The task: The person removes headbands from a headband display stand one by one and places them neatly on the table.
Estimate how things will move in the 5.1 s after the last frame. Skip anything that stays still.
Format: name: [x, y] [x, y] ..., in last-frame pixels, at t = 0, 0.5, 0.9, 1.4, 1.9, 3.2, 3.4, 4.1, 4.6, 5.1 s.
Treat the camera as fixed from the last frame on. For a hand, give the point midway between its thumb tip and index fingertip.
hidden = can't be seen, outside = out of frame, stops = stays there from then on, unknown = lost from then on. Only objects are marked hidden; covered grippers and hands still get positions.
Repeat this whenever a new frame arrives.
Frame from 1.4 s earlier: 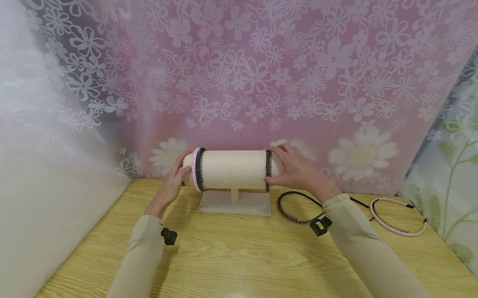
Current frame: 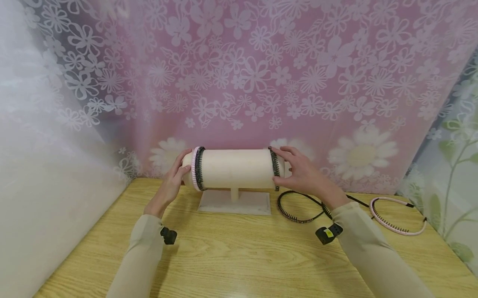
dark gray toothed headband: [276, 166] [280, 166] [282, 167] [284, 165] [290, 162] [317, 180] [323, 184] [340, 199] [352, 211] [363, 222]
right hand: [277, 163] [282, 166] [285, 167] [288, 168] [297, 169] [324, 191] [329, 196] [348, 209] [360, 222] [372, 233]

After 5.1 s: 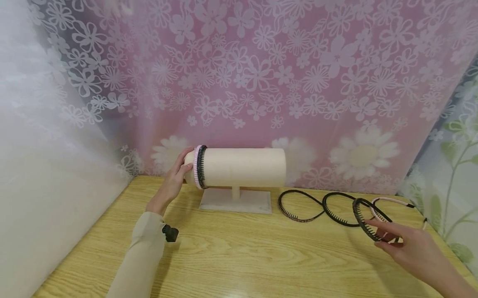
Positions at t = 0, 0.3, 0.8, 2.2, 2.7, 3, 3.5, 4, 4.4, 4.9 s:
dark gray toothed headband: [364, 222] [372, 229] [388, 240] hidden hidden [412, 266] stops
right hand: [373, 233] [382, 239] [398, 249] unknown

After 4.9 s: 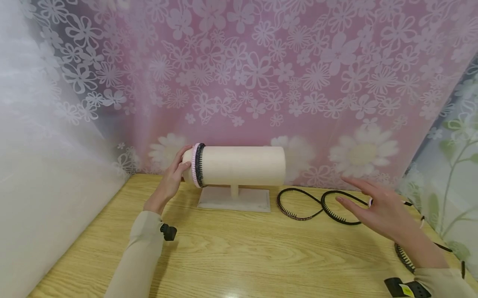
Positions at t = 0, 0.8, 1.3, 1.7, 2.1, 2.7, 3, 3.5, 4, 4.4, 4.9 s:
right hand: [344, 189] [315, 174] [299, 168] [289, 164] [278, 161] [262, 157] [254, 156] [242, 155] [232, 154] [225, 153] [216, 152]

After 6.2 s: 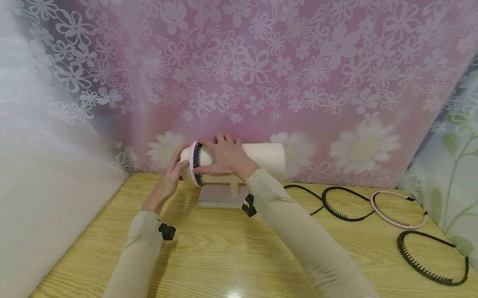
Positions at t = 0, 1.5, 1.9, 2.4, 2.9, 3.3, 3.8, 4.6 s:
black toothed headband: [198, 162] [206, 163] [210, 163] [212, 163] [219, 163] [224, 162] [229, 163] [241, 163]
right hand: [201, 156] [208, 155] [213, 154] [216, 154] [223, 154] [227, 153] [232, 154] [243, 155]

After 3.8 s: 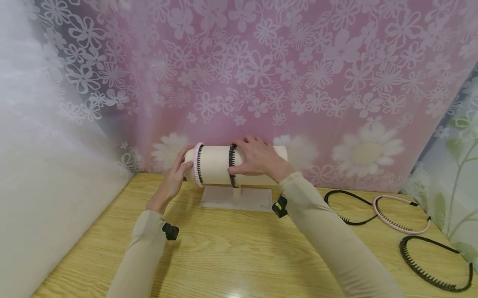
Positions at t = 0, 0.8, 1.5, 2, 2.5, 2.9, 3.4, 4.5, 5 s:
black toothed headband: [232, 164] [244, 164] [255, 164] [259, 164] [262, 164] [264, 164] [268, 164] [275, 164] [277, 164]
right hand: [235, 155] [246, 156] [257, 156] [261, 157] [264, 157] [266, 158] [270, 158] [276, 158] [278, 158]

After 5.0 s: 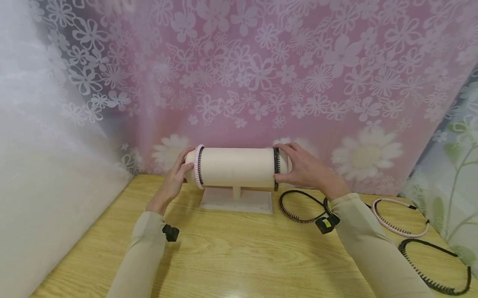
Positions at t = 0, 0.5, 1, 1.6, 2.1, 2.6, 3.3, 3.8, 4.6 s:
black toothed headband: [277, 166] [279, 166] [283, 166] [285, 165] [288, 164] [293, 163] [305, 173] [311, 181] [315, 206]
right hand: [279, 160] [281, 161] [283, 160] [287, 162] [292, 162] [297, 163] [308, 174] [314, 188] [319, 211]

